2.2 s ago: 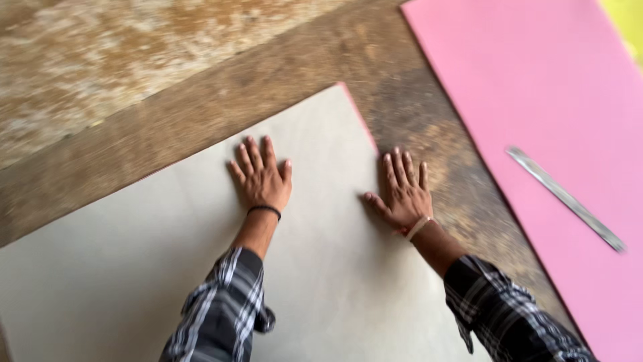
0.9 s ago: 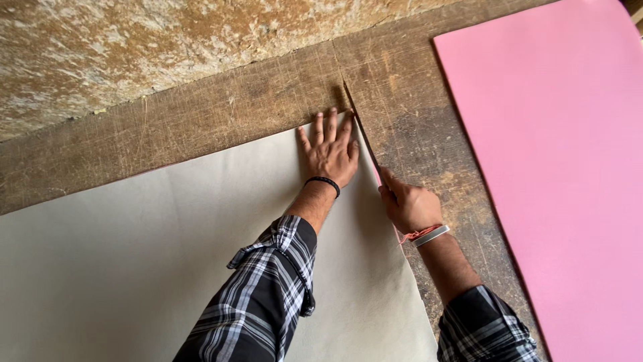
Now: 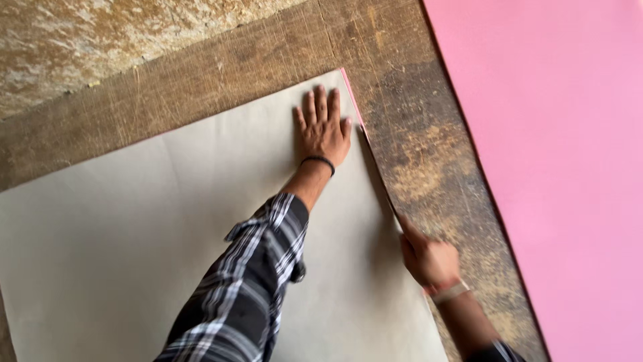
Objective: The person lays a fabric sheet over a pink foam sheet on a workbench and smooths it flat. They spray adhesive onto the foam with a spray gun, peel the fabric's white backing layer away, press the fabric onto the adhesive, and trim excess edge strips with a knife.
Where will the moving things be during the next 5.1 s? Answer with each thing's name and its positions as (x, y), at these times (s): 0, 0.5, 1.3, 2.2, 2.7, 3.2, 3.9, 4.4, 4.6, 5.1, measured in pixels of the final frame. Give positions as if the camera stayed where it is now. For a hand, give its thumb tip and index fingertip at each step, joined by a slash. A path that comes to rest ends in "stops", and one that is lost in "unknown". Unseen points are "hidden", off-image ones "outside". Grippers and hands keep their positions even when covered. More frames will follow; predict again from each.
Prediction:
long metal blade: (383, 183) (418, 270) (557, 278) (497, 174) outside outside outside outside outside outside
rectangular pink foam sheet: (558, 161) (558, 161) outside (600, 148) outside outside outside outside outside hidden
left hand: (349, 121)/(336, 90) (386, 258)/(374, 217) (367, 282)/(362, 237) (334, 346)/(320, 323) outside outside outside outside outside outside
right hand: (404, 239)/(401, 216) (438, 315)/(437, 289) (527, 275)/(525, 264) (501, 197)/(507, 191) outside outside outside outside outside outside

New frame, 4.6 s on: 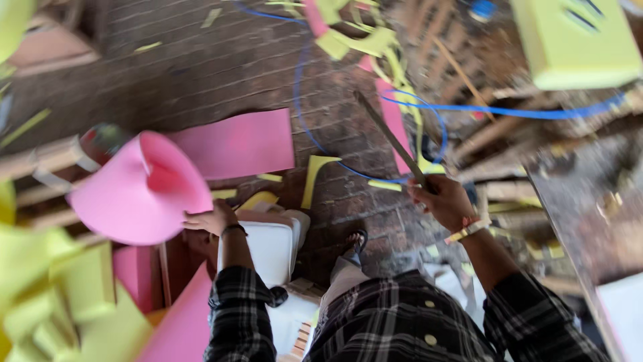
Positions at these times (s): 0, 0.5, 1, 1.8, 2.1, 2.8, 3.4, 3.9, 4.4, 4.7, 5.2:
long metal blade: (391, 139) (573, 305) outside outside outside hidden outside outside outside outside outside
off-white fabric panel with pink foam backing: (623, 317) (623, 317) (623, 317) outside outside outside outside outside outside outside outside
left hand: (216, 195)/(177, 210) (423, 192)/(421, 180) outside outside outside unknown
right hand: (414, 190)/(412, 186) (527, 345)/(532, 341) outside outside outside unknown

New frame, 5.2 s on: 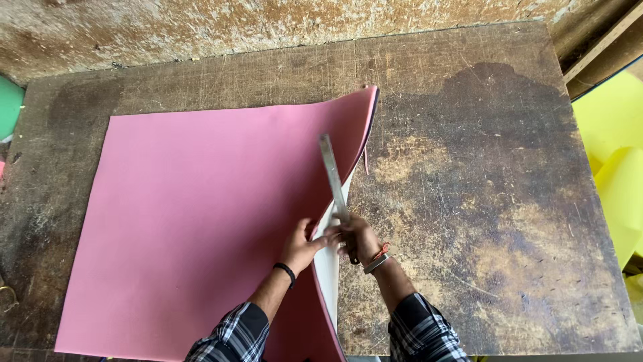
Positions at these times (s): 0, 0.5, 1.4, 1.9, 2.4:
long metal blade: (336, 188) (324, 194) (528, 193) (486, 184) (396, 197)
off-white fabric panel with pink foam backing: (216, 221) (203, 222) (212, 227) (218, 227) (231, 217)
thin pink foam strip: (366, 159) (366, 159) (366, 159) (498, 151) (597, 245)
left hand: (327, 238)/(317, 222) (290, 245)/(284, 240) (336, 227)/(331, 224) (342, 225)/(329, 212) (345, 264)/(344, 255)
right hand: (345, 224)/(339, 220) (354, 218)/(349, 220) (500, 217)/(496, 212) (439, 192)/(437, 190) (397, 229)/(395, 219)

